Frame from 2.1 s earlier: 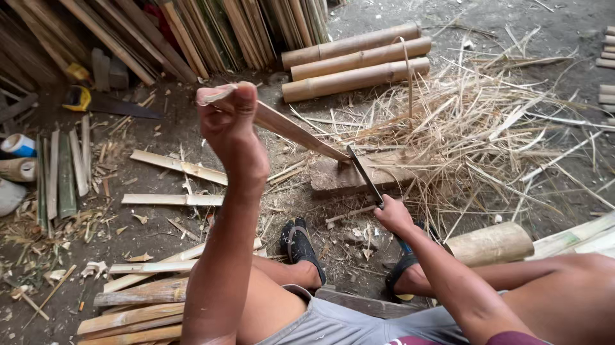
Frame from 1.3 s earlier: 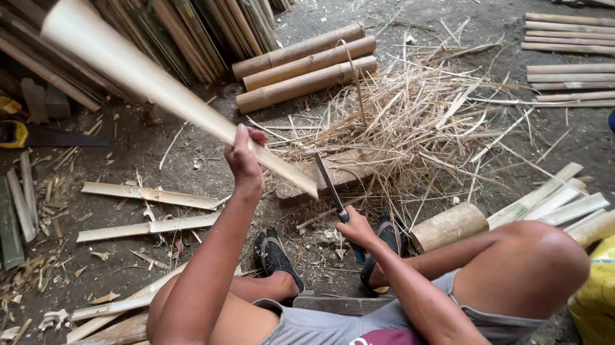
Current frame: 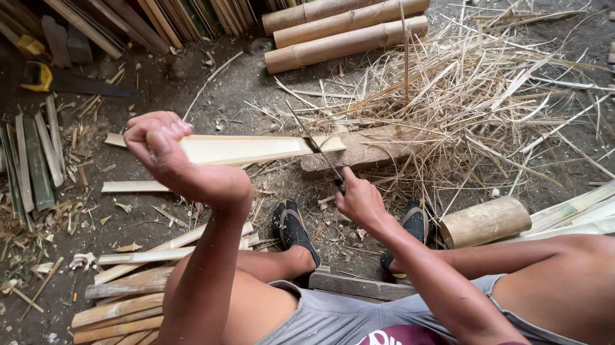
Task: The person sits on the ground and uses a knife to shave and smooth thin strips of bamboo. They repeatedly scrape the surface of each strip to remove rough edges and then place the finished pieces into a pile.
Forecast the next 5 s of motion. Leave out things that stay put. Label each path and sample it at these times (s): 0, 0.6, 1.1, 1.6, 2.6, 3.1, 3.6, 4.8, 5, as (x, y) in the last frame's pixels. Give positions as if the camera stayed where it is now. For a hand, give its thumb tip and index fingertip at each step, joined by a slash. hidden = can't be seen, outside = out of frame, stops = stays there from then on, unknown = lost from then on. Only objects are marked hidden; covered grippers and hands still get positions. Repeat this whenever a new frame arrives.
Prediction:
long knife with dark blade: (322, 153) (325, 155) (339, 157) (302, 153) (309, 157) (353, 166) (332, 159) (340, 156) (335, 159)
pale split bamboo strip: (252, 149) (242, 144) (235, 144) (251, 150) (243, 149) (230, 139) (253, 146) (259, 139) (254, 141)
left hand: (158, 136)/(175, 139) (113, 131)/(135, 133) (106, 129)/(132, 133) (141, 137)/(172, 150) (135, 131)/(157, 141) (82, 125)/(158, 117) (166, 112)/(198, 145) (189, 114)/(211, 146) (178, 108)/(196, 137)
right hand: (336, 192)/(344, 179) (340, 194)/(340, 186) (354, 193)/(358, 185) (328, 206)/(334, 196) (337, 199)/(341, 190) (364, 198)/(371, 189) (341, 195)/(344, 185) (354, 203)/(357, 194) (352, 204)/(357, 191)

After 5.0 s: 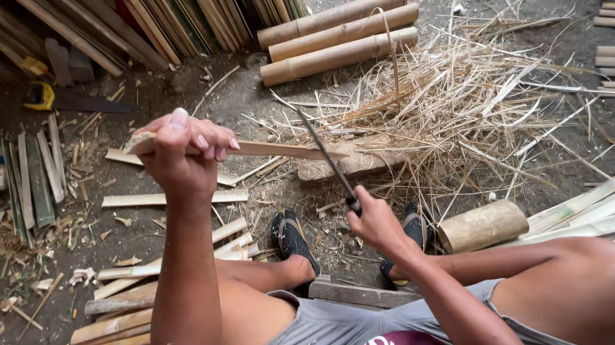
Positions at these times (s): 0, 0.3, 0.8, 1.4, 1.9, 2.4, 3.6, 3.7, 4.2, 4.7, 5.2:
long knife with dark blade: (332, 165) (361, 168) (351, 171) (339, 170) (300, 170) (330, 162) (345, 159) (337, 155) (354, 168) (310, 170) (210, 236)
pale split bamboo strip: (252, 149) (245, 142) (233, 144) (249, 130) (231, 135) (229, 127) (240, 132) (236, 126) (235, 124) (179, 130) (150, 279)
left hand: (178, 118)/(195, 146) (152, 104)/(173, 133) (123, 103)/(157, 130) (222, 116)/(212, 115) (197, 106)/(189, 114) (192, 106)/(189, 114) (192, 92)/(185, 98) (190, 90)/(184, 93) (185, 91)/(180, 91) (219, 133)/(225, 133) (176, 263)/(152, 284)
right hand: (351, 209)/(355, 196) (368, 197)/(372, 188) (357, 203)/(363, 196) (359, 214)/(364, 204) (333, 214)/(338, 206) (360, 203)/(363, 195) (357, 189)/(362, 179) (357, 192)/(359, 183) (368, 201)/(374, 192) (322, 202)/(329, 198) (242, 247)/(248, 238)

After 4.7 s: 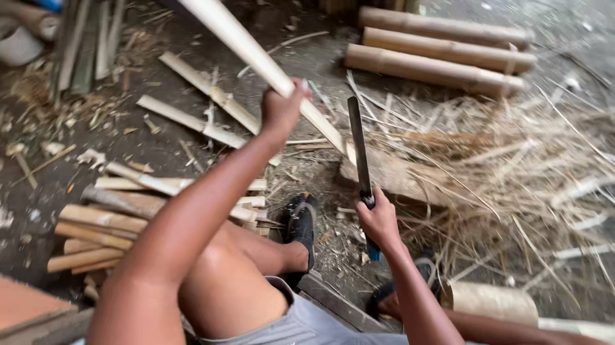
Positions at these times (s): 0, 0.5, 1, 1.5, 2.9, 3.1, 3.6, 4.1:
long knife with dark blade: (362, 165) (238, 179) (264, 154) (323, 133) (390, 168) (386, 153) (385, 150) (386, 141)
pale split bamboo strip: (264, 67) (166, 189) (179, 200) stops
pale split bamboo strip: (204, 127) (204, 127) (204, 127) (215, 118) (336, 74) (337, 73) (358, 79) (357, 63)
left hand: (300, 88)/(304, 91) (194, 187)/(167, 195) (230, 161)/(231, 153) (288, 111)/(297, 96) outside/(308, 3) outside/(323, 3) (311, 89)/(313, 97) (376, 138)/(349, 61)
right hand: (360, 200)/(367, 200) (263, 203)/(271, 198) (274, 179)/(284, 179) (320, 167)/(327, 169) (388, 213)/(397, 208) (386, 206)/(395, 204) (392, 198)/(398, 199) (390, 195)/(397, 196)

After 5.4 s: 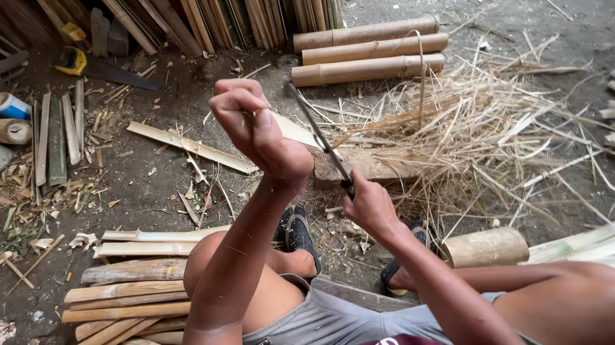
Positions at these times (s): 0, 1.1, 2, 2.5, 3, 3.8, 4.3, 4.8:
long knife with dark blade: (325, 144) (347, 107) (354, 115) (327, 114) (333, 151) (317, 141) (342, 169) (298, 145)
pale split bamboo strip: (296, 132) (299, 128) (305, 134) (305, 133) (295, 127) (275, 121) (272, 128) (323, 150)
left hand: (275, 121)/(263, 112) (272, 106)/(261, 100) (280, 115)/(266, 105) (280, 111)/(267, 104) (267, 102)/(255, 95) (227, 91)/(218, 87) (179, 86)/(195, 80) (286, 152)/(264, 145)
right hand: (341, 192)/(349, 184) (351, 191)/(363, 189) (351, 184)/(361, 180) (346, 187)/(356, 187) (339, 196)/(345, 191) (340, 200)/(346, 192) (354, 205)/(361, 198) (342, 204)/(349, 193)

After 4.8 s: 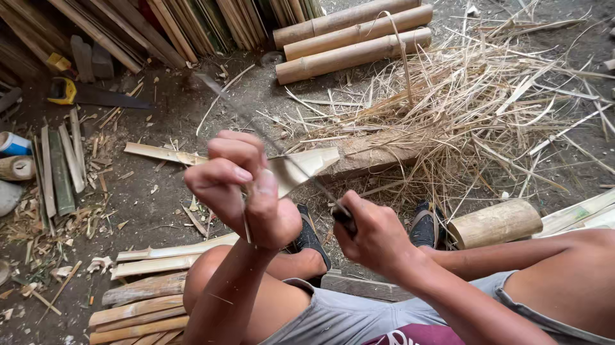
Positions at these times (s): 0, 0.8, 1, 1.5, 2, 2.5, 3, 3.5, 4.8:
long knife with dark blade: (283, 158) (326, 169) (327, 161) (341, 169) (390, 160) (290, 158) (329, 157) (352, 166) (325, 162)
pale split bamboo strip: (296, 168) (285, 168) (276, 169) (238, 156) (256, 140) (274, 157) (258, 155) (246, 154) (268, 158)
left hand: (260, 175)/(234, 172) (253, 170)/(226, 170) (236, 163)/(208, 161) (167, 145)/(146, 138) (151, 123)/(218, 114) (180, 142)/(235, 152) (151, 141)/(206, 148) (126, 130)/(176, 144) (207, 123)/(226, 153)
right hand: (335, 212)/(340, 201) (340, 202)/(346, 194) (348, 203)/(350, 196) (359, 205)/(364, 194) (396, 191)/(400, 188) (327, 207)/(335, 198) (340, 201)/(344, 191) (361, 197)/(366, 190) (350, 212)/(353, 202)

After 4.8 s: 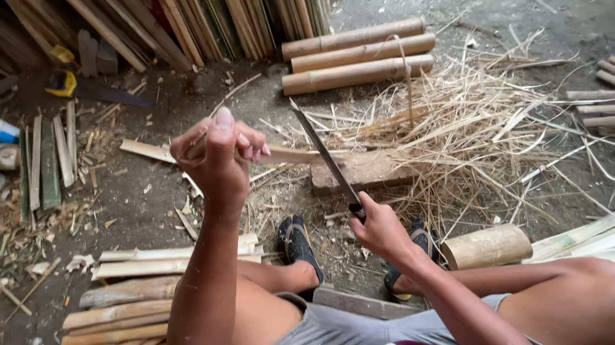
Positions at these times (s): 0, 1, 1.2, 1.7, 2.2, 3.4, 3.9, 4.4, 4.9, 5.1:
long knife with dark blade: (330, 163) (353, 167) (361, 171) (324, 147) (332, 157) (329, 154) (333, 159) (329, 155) (356, 169) (352, 167)
pale split bamboo strip: (279, 154) (258, 142) (261, 146) (280, 127) (280, 128) (285, 135) (275, 131) (276, 128) stops
left hand: (221, 115)/(237, 147) (172, 101)/(190, 132) (165, 97)/(189, 126) (249, 115)/(249, 112) (232, 107)/(231, 106) (265, 100)/(246, 106) (242, 98)/(227, 109) (250, 101)/(237, 104) (222, 87)/(220, 95) (228, 94)/(220, 98)
right hand: (352, 215)/(355, 205) (364, 197)/(367, 187) (373, 201)/(379, 191) (354, 212)/(359, 208) (352, 207)/(357, 204) (347, 209)/(353, 204) (350, 212)/(355, 205) (348, 209)/(353, 204) (367, 203)/(374, 189) (368, 205)/(371, 197)

